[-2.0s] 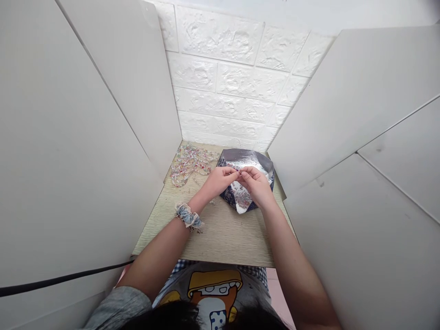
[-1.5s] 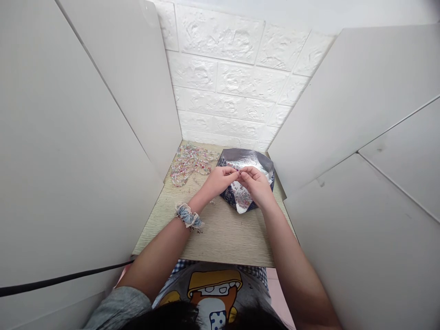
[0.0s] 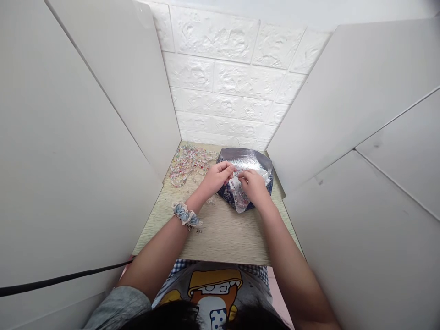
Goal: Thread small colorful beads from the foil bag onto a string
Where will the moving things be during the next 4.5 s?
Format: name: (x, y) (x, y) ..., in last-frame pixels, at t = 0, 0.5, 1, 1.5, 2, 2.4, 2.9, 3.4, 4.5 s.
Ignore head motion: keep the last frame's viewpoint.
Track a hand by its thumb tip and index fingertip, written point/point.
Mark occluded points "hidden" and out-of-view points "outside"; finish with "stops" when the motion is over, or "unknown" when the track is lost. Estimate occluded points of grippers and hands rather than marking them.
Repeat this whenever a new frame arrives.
right hand: (242, 178)/(238, 179) (243, 182)/(240, 187) (243, 185)/(240, 189) (242, 171)/(241, 171) (239, 173)/(238, 172) stops

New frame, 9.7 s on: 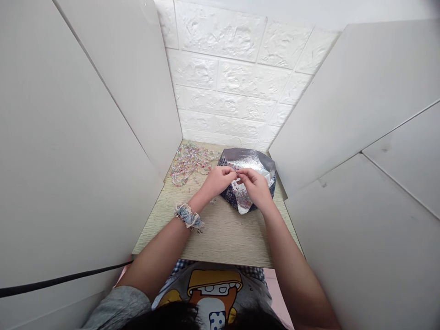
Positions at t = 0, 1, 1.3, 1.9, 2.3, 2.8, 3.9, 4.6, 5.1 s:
left hand: (236, 174)/(233, 182) (239, 173)/(238, 182) (240, 174)/(237, 184) (238, 171)/(239, 179) (237, 169)/(237, 177) (239, 170)/(235, 181) (240, 169)/(240, 177) stops

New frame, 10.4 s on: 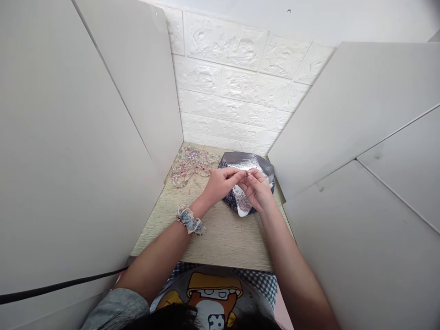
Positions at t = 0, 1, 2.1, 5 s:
left hand: (246, 174)/(247, 175) (245, 175)/(248, 177) (244, 174)/(245, 180) (225, 164)/(225, 171)

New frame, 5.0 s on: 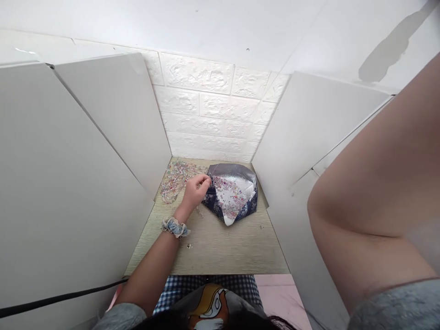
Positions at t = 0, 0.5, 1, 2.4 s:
left hand: (209, 180)/(210, 185) (199, 187)/(203, 190) (191, 194)/(194, 194) (221, 192)/(220, 189)

